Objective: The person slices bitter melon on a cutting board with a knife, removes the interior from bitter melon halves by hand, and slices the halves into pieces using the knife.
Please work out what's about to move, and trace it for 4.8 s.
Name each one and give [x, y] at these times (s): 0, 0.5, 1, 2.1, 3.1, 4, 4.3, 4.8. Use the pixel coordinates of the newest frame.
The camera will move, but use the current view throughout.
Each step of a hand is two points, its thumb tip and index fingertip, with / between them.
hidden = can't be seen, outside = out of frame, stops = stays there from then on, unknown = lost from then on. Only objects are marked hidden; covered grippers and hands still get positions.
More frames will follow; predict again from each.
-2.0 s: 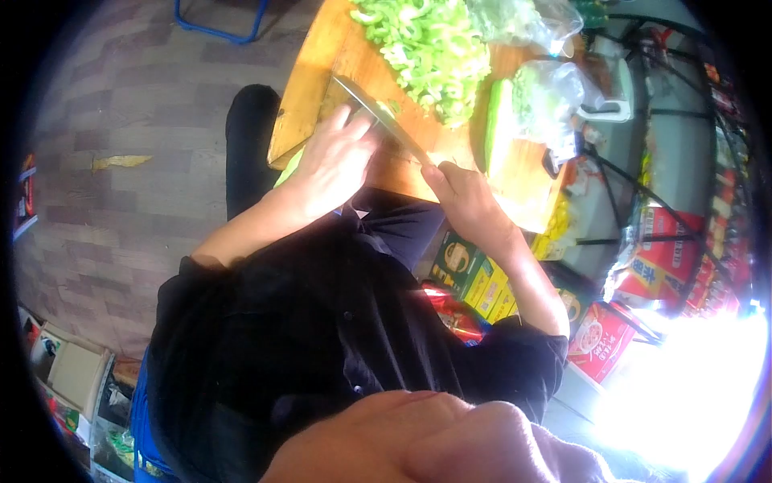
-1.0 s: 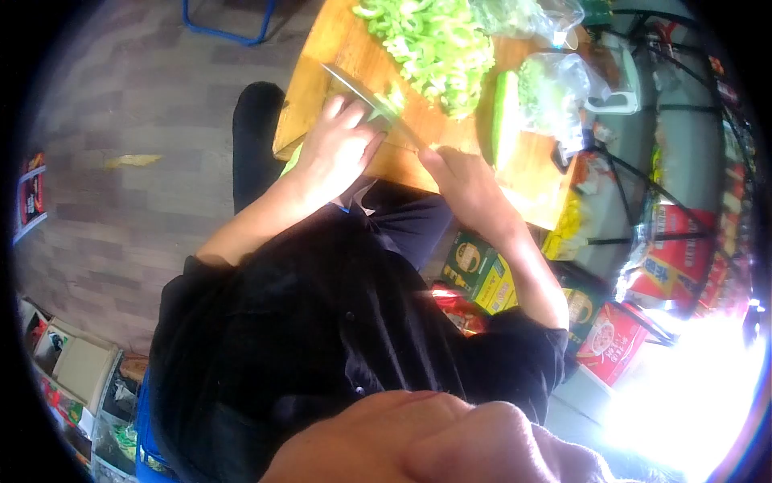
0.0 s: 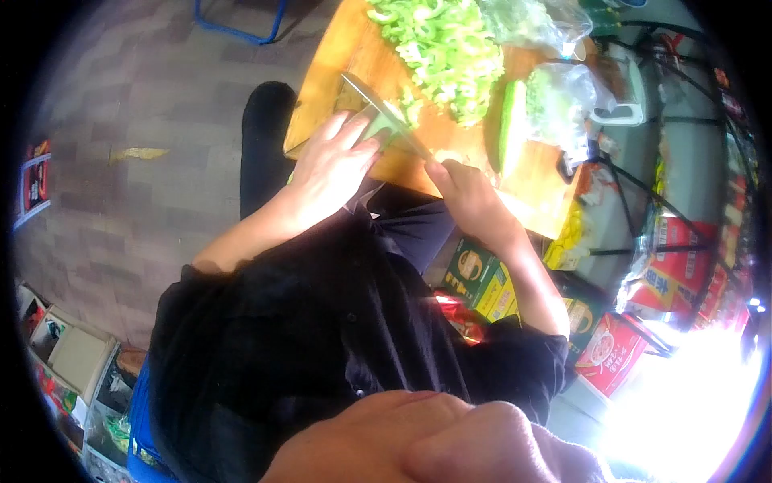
cleaver with black handle: [390, 117] [397, 114] [374, 84] [391, 115] [392, 123] [377, 109] [388, 85] [407, 131]
left hand: [371, 156]/[384, 132] [375, 143]/[399, 128] [379, 141]/[399, 124] [383, 142]/[391, 129] [385, 142]/[395, 126] [381, 143]/[378, 132] [377, 146]/[381, 128] [371, 146]/[393, 127]
right hand: [430, 180]/[431, 168] [448, 177]/[440, 163] [416, 138]/[409, 124] [432, 176]/[426, 164] [437, 183]/[435, 175] [416, 172]/[425, 161] [431, 132]/[430, 154] [448, 181]/[462, 198]

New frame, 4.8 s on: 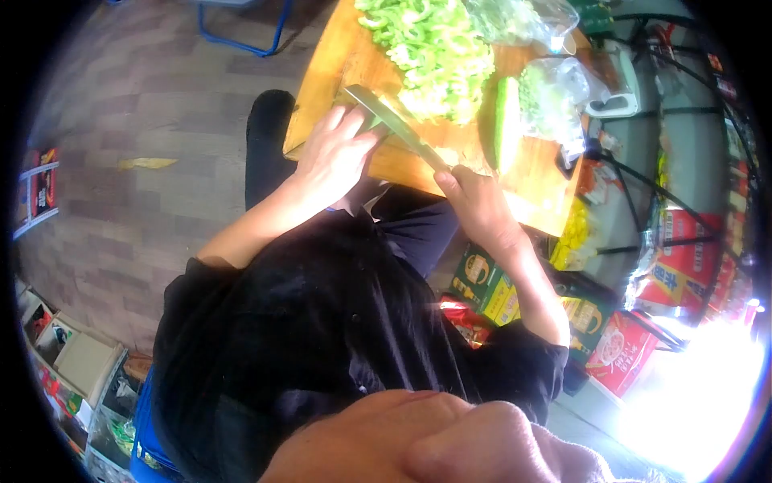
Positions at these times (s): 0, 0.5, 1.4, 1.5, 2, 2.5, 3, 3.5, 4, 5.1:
cleaver with black handle: [399, 128] [376, 100] [378, 83] [388, 103] [376, 80] [380, 99] [398, 125] [373, 94] [404, 132] [356, 88]
bitter melon half: [374, 122] [379, 117] [390, 111] [388, 112] [389, 111] [386, 112] stops
left hand: [365, 144]/[385, 124] [366, 137]/[386, 121] [376, 131]/[391, 118] [375, 132]/[393, 118] [372, 135]/[388, 120] [376, 133]/[386, 121] [379, 132]/[387, 121] [376, 134]/[383, 124] stops
right hand: [440, 173]/[457, 191] [415, 151]/[422, 155] [419, 124]/[428, 139] [433, 155]/[441, 162] [415, 128]/[416, 128] [421, 157]/[427, 156] [455, 193]/[443, 177] [416, 139]/[421, 147] [450, 181]/[462, 196] [398, 135]/[399, 132]

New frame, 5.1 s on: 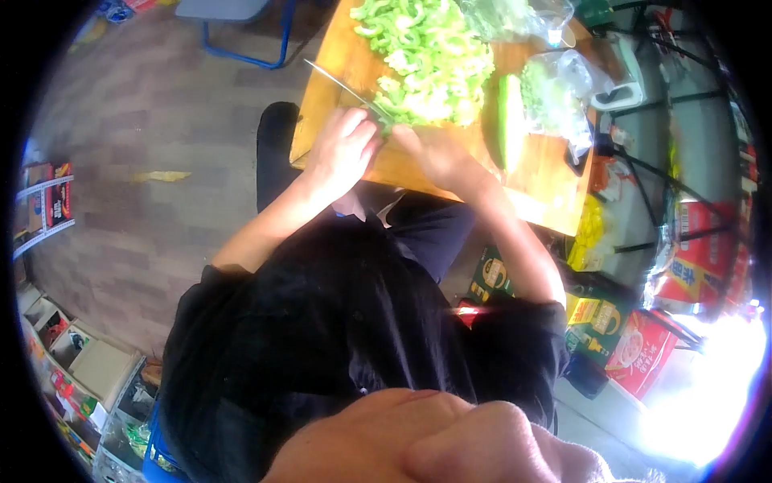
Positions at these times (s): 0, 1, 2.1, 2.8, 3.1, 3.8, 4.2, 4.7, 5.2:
cleaver with black handle: [355, 95] [420, 68] [556, 142] [566, 166] [571, 176] [568, 167] [524, 121] [412, 79] [401, 134]
bitter melon half: hidden hidden [363, 144] [363, 144] [363, 144] [363, 144] [360, 134] [384, 128] [380, 120]
pile of bitter melon slices: [429, 58] [432, 50] [436, 58] [436, 58] [444, 51] [441, 54] [427, 51] stops
left hand: [374, 141]/[377, 129] [387, 146]/[388, 132] [510, 433]/[521, 434] [492, 252]/[498, 252] [443, 142]/[473, 146] [402, 91]/[425, 71] [373, 171]/[378, 142] [372, 161]/[398, 138] [385, 150]/[398, 126]
right hand: [399, 139]/[401, 137] [450, 120]/[463, 133] [557, 169]/[515, 162] [556, 188]/[520, 177] [560, 194]/[527, 179] [555, 185]/[522, 176] [527, 155]/[482, 160] [442, 124]/[445, 147] [444, 179]/[460, 188]

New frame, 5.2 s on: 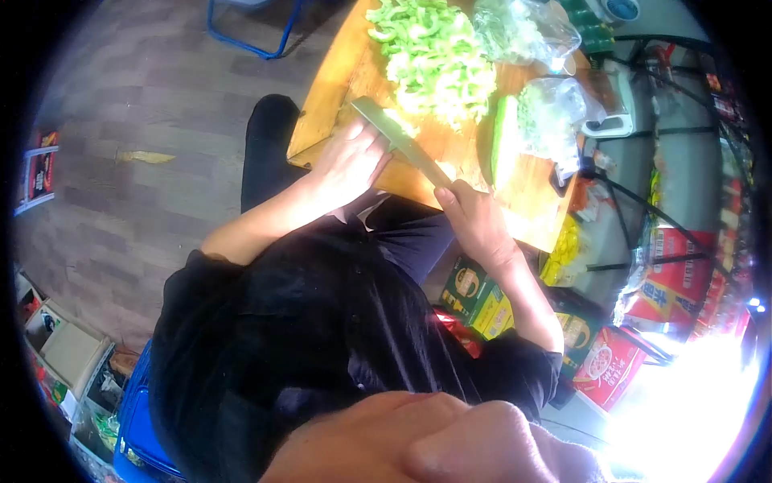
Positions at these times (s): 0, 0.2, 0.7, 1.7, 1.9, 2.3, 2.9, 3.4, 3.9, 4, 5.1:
cleaver with black handle: [404, 142] [407, 142] [387, 120] [370, 101] [392, 135] [369, 101] [373, 116] [400, 149] [378, 126] [393, 144] [386, 142]
left hand: [385, 155]/[402, 134] [386, 154]/[402, 133] [383, 149]/[397, 132] [385, 157]/[396, 145] [387, 157]/[400, 141] [383, 157]/[394, 144] [385, 156]/[395, 145] [386, 157]/[397, 143] [384, 157]/[392, 143] [385, 159]/[392, 144] [367, 158]/[382, 145]
right hand: [442, 190]/[454, 200] [446, 190]/[455, 198] [428, 168]/[435, 170] [407, 148]/[413, 148] [431, 186]/[442, 195] [401, 147]/[410, 149] [412, 168]/[406, 154] [445, 209]/[440, 199] [424, 184]/[425, 173] [437, 204]/[432, 186] [423, 193]/[434, 206]

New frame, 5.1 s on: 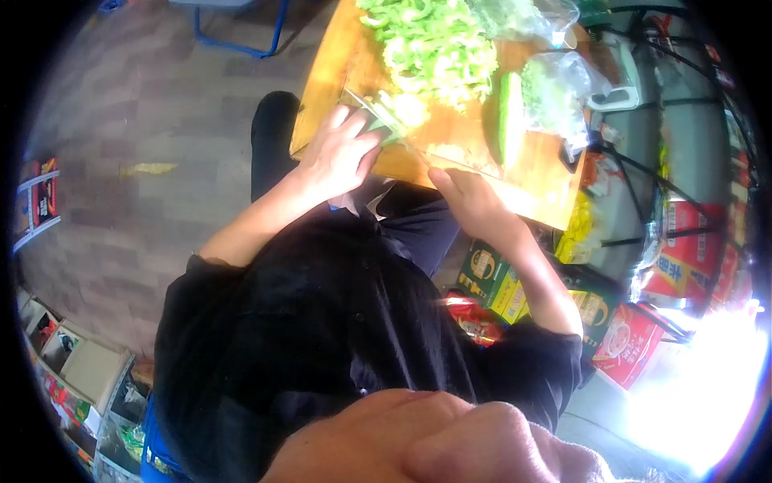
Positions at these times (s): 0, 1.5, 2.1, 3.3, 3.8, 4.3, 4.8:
cleaver with black handle: [390, 129] [356, 113] [383, 141] [366, 132] [332, 101] [386, 155] [352, 125]
bitter melon half: [375, 124] [370, 131] [364, 134] [362, 135] [360, 130] [357, 135] [358, 139]
left hand: [371, 147]/[386, 133] [373, 153]/[381, 136] [363, 159]/[369, 142] stops
right hand: [432, 178]/[444, 191] [412, 168]/[401, 148] [433, 200]/[427, 186] [421, 187]/[408, 168] [376, 151]/[382, 137] [438, 199]/[445, 206] [406, 181]/[399, 160]

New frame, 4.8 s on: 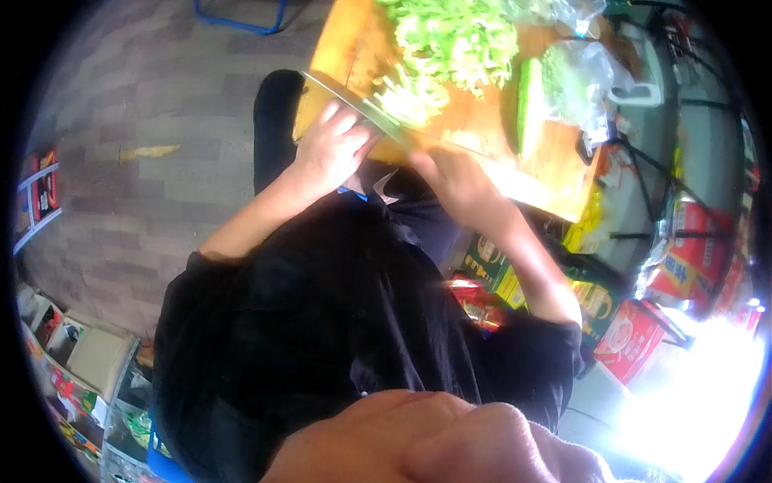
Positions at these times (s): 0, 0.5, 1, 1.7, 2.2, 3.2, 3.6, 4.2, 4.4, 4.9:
cleaver with black handle: [362, 110] [388, 137] [357, 71] [338, 99] [378, 136] [333, 93] [371, 139] [362, 131] [323, 106] [353, 138]
bitter melon half: [368, 124] [367, 126] [372, 121] [365, 123] [367, 124] [363, 123] [360, 127] [358, 128] [355, 130] [352, 131]
left hand: [372, 137]/[380, 123] [373, 139]/[377, 127] [368, 142]/[370, 132] [368, 135]/[371, 123] [364, 134]/[371, 123] [353, 142]/[363, 132] [352, 142]/[363, 129] [355, 139]/[356, 134] [354, 141]/[359, 134] [343, 143]/[352, 135]
right hand: [420, 172]/[413, 150] [442, 199]/[439, 187] [410, 118]/[421, 134] [405, 160]/[397, 145] [442, 201]/[427, 177] [389, 142]/[386, 136] [428, 190]/[437, 199] [427, 201]/[416, 179] [388, 172]/[379, 150] [410, 205]/[409, 183]

